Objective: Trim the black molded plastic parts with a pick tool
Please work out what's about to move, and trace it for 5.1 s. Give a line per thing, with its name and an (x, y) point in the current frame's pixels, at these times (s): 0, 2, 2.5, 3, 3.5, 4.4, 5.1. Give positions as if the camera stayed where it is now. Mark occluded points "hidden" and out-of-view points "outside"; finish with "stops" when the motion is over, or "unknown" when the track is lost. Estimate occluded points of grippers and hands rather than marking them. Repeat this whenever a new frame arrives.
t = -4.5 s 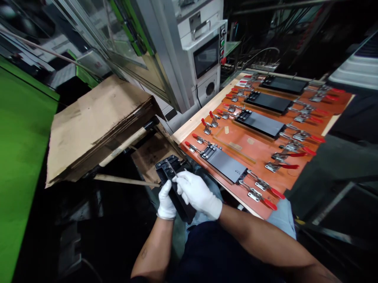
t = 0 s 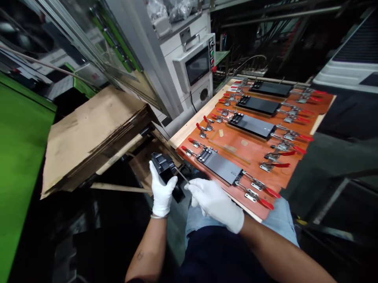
black molded plastic housing: (167, 175) hidden (176, 186) (170, 180) (153, 180) (155, 178) (159, 174)
thin metal pick tool: (185, 179) hidden (188, 181) (185, 193) (190, 192) (192, 198) (196, 185)

